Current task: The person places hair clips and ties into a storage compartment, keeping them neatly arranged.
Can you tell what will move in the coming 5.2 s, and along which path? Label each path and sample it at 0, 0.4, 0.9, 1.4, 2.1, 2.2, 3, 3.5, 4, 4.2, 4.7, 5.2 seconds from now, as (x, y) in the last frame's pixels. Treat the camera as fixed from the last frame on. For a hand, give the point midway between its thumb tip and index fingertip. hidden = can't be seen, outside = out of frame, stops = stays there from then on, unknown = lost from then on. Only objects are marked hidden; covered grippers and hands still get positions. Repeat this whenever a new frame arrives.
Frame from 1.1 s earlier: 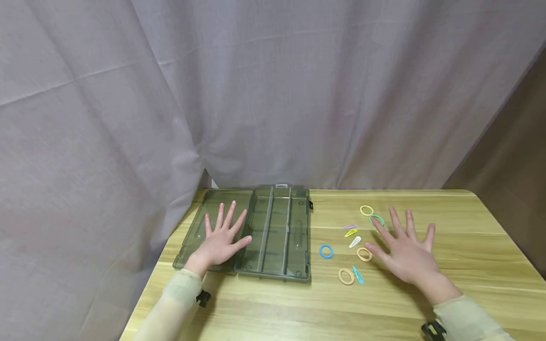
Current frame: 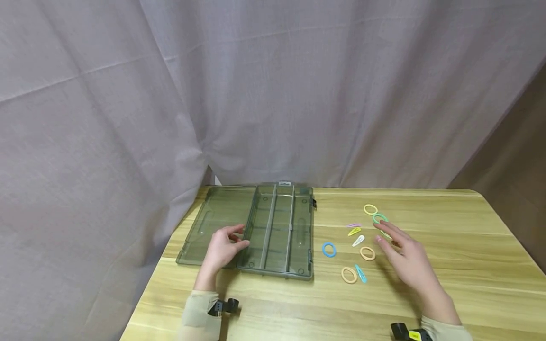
blue hair tie: (329, 250) (329, 250) (329, 250) (329, 250) (329, 250) (329, 250) (328, 250) (328, 251) (330, 250) (331, 249) (328, 246) (321, 236)
right hand: (382, 229) (373, 238) (363, 243) (356, 243) (339, 244) (338, 244) (338, 245) (339, 245) (340, 245) (340, 243) (337, 239) (330, 230)

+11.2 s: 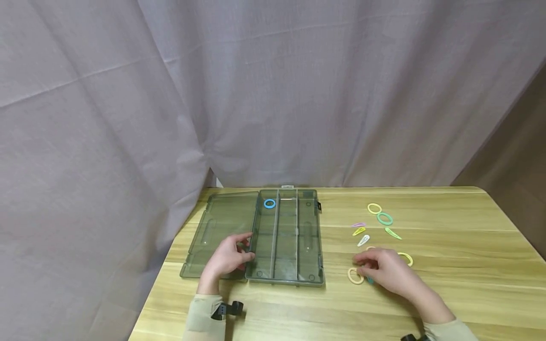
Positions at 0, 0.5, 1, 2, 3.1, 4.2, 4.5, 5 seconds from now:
peach hair tie: (356, 276) (356, 276) (356, 277) (354, 277) (351, 263) (298, 238) (284, 235) (273, 225)
right hand: (362, 265) (361, 268) (360, 270) (357, 268) (359, 255) (308, 233) (295, 230) (284, 220)

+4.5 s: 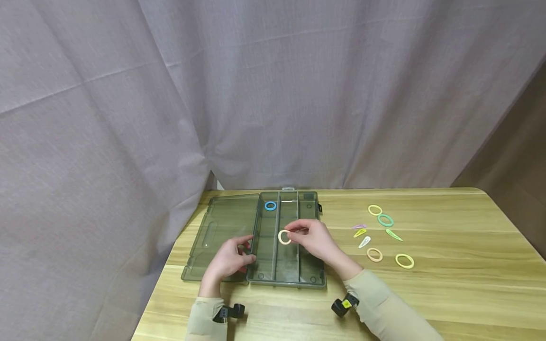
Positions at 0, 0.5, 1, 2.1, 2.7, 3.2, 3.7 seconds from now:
peach hair tie: (285, 237) (274, 227) (270, 219) stops
right hand: (296, 232) (285, 222) (281, 215) (277, 208) stops

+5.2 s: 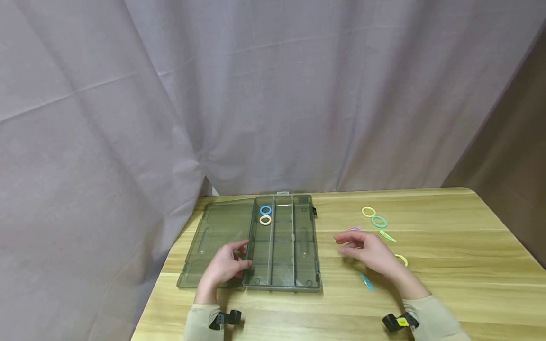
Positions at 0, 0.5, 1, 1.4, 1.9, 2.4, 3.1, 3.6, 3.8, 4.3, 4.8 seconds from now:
yellow hair tie: (400, 260) (400, 260) (400, 260) (400, 260) (400, 260) (397, 261) (400, 263) (403, 264) (401, 262) (392, 257) (358, 262)
right hand: (346, 242) (386, 242) (406, 246) (412, 251) (410, 255) (408, 255) (408, 257) (409, 256) (408, 254) (396, 249) (363, 253)

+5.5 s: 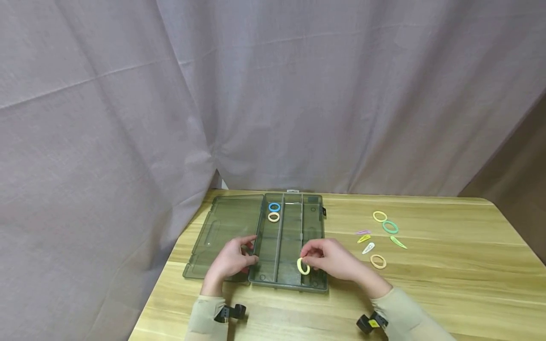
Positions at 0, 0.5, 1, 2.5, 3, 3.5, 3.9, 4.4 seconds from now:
yellow hair tie: (303, 266) (287, 260) (273, 237) (274, 229) stops
right hand: (311, 259) (295, 254) (281, 232) (280, 223) (280, 222) (280, 218) (278, 217) (273, 217)

